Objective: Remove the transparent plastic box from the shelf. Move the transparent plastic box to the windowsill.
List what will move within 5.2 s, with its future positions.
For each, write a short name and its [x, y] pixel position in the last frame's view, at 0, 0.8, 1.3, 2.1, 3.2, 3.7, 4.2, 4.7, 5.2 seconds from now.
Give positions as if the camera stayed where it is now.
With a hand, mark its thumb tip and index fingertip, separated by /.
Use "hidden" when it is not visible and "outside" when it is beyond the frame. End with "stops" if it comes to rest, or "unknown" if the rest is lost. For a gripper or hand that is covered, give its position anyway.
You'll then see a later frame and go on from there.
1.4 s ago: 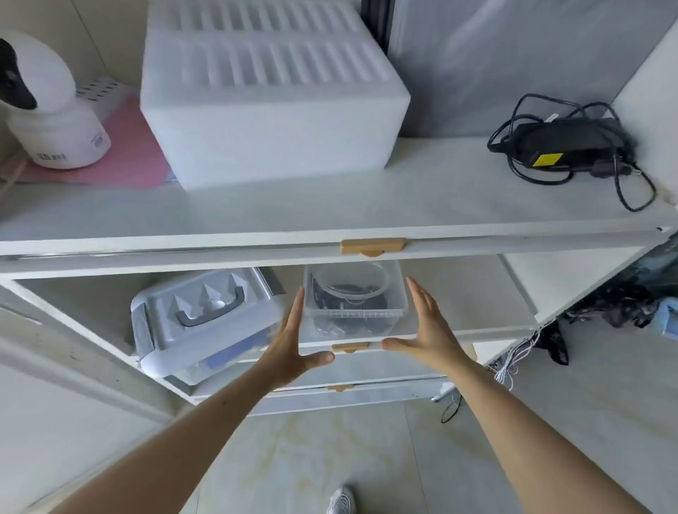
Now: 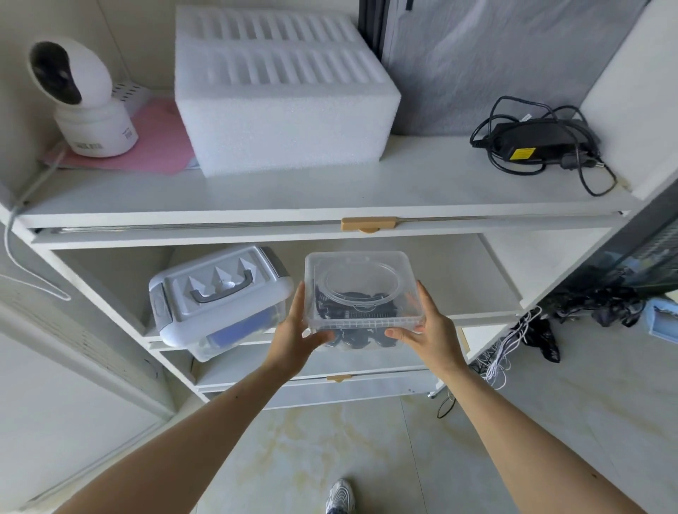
transparent plastic box with dark contents: [361, 298] [264, 313] [212, 279] [216, 271] [205, 280] [19, 436] outside outside outside
white-lidded storage case with gray handle: [220, 301] [220, 301] [220, 301] [220, 301] [213, 345] outside outside outside outside
left hand: [334, 332]/[304, 281] [232, 361]/[180, 294] [185, 316]/[124, 268] [191, 305]/[160, 276] [190, 337]/[171, 314] outside outside outside unknown
right hand: [384, 332]/[416, 283] [306, 343]/[343, 273] [251, 297]/[268, 245] [255, 289]/[262, 269] [246, 321]/[236, 279] [99, 485]/[104, 393] outside outside outside

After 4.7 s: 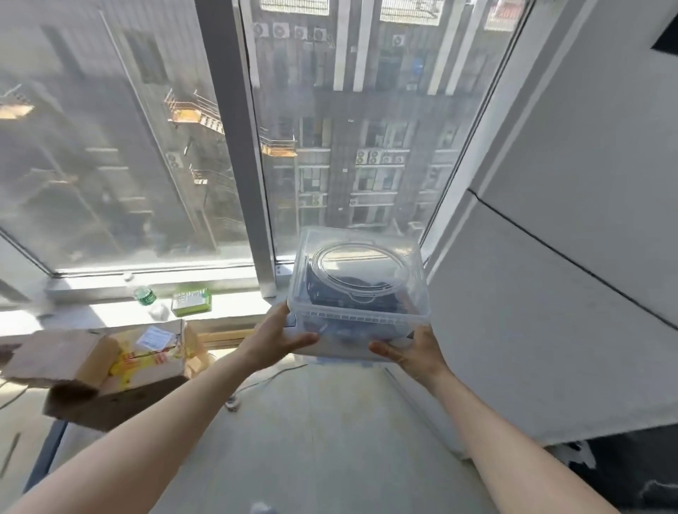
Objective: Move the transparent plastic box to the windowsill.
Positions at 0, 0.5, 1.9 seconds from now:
transparent plastic box with dark contents: [358, 288] [319, 233] [308, 270]
white-lidded storage case with gray handle: [344, 351] [287, 228] [301, 295]
left hand: [318, 336]/[307, 309] [289, 266]/[281, 247] [294, 292]/[287, 279]
right hand: [367, 346]/[390, 307] [324, 272]/[343, 249] [314, 293]/[320, 279]

